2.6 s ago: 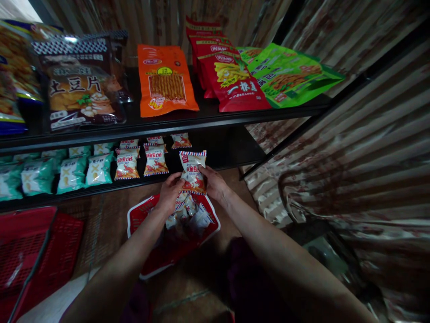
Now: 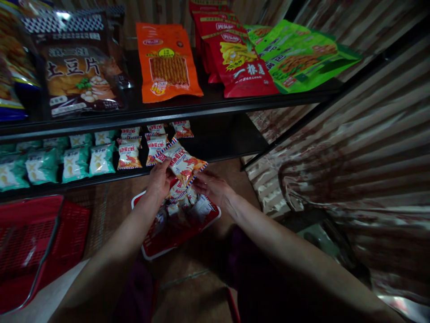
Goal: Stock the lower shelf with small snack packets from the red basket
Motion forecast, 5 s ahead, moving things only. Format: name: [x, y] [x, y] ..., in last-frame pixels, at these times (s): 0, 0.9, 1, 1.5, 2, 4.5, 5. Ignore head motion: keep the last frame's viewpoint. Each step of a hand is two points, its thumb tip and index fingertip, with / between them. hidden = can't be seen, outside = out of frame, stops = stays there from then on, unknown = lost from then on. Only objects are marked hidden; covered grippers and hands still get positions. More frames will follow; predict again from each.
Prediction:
small white and orange shrimp snack packet: [183, 164] [187, 165] [185, 162] [187, 162] [184, 168] [189, 172] [180, 165]
right hand: [194, 173]/[196, 172] [196, 174]/[199, 174] [201, 169]/[203, 168] [205, 169]/[206, 163] [202, 172]/[199, 167] [205, 158]/[206, 153] [191, 175]/[194, 176]

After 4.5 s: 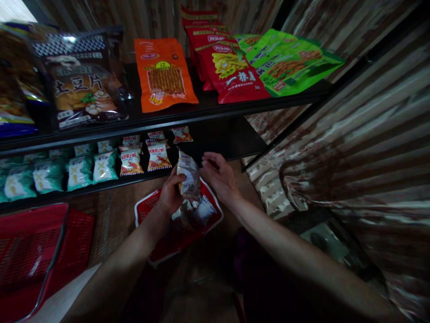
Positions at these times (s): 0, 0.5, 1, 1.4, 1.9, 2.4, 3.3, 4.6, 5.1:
small white and orange shrimp snack packet: [189, 176] [180, 169] [189, 167] [189, 169] [187, 169] [187, 179] [190, 173] [184, 178] [182, 180]
left hand: [186, 178]/[186, 163] [179, 174]/[179, 160] [169, 159]/[173, 161] [167, 161]/[172, 161] [168, 162]/[168, 160] [169, 162]/[168, 166] [167, 165]/[168, 165] [165, 169]/[167, 168] [162, 167]/[162, 169]
right hand: [203, 162]/[204, 157] [191, 178]/[194, 180] [203, 172]/[208, 168] [203, 174]/[208, 170] [208, 168]/[212, 169] [206, 167]/[206, 167] [211, 167]/[215, 168] [203, 185]/[210, 185] [200, 191]/[201, 172]

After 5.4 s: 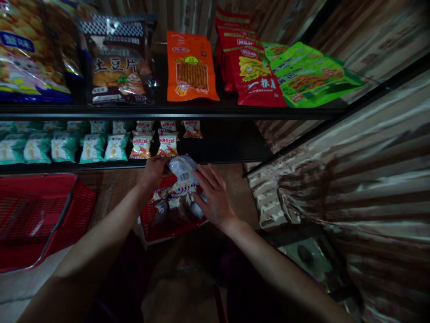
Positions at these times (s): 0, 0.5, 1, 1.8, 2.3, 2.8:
small white and orange shrimp snack packet: [185, 170] [197, 166] [206, 169] [195, 175] [195, 172] [197, 185]
right hand: [194, 192]/[190, 172] [211, 172]/[207, 167] [220, 171]/[221, 171] [206, 186]/[209, 187] [208, 181]/[210, 183] [211, 168]/[211, 170]

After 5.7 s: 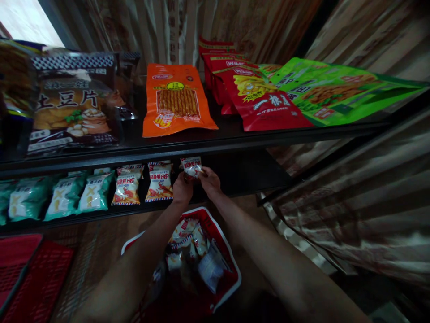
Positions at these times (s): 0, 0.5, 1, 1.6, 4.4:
left hand: [187, 180]/[187, 174] [188, 181]/[182, 169] [196, 167]/[180, 157] [193, 166]/[182, 158] [195, 183]/[191, 169]
right hand: [198, 174]/[198, 169] [197, 170]/[203, 165] [196, 156]/[197, 157] [193, 156]/[192, 160] [187, 153]/[188, 152]

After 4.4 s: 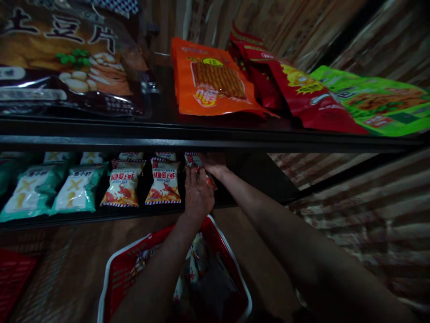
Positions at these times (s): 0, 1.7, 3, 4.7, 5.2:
left hand: [205, 186]/[201, 169] [199, 179]/[194, 166] [201, 172]/[188, 158] [196, 176]/[185, 161] [195, 175]/[185, 161]

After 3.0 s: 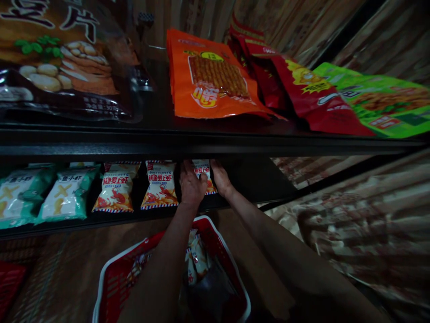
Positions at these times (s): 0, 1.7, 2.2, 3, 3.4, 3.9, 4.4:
left hand: [201, 174]/[188, 159] [196, 178]/[185, 162] [195, 177]/[185, 162] [200, 183]/[193, 164] [216, 260]/[216, 238] outside/[204, 309] [189, 239]/[189, 211]
right hand: [213, 160]/[205, 159] [204, 167]/[203, 166] [204, 166]/[203, 166] [223, 168]/[216, 169] [231, 213]/[224, 205] [218, 279]/[211, 269] [210, 217]/[210, 198]

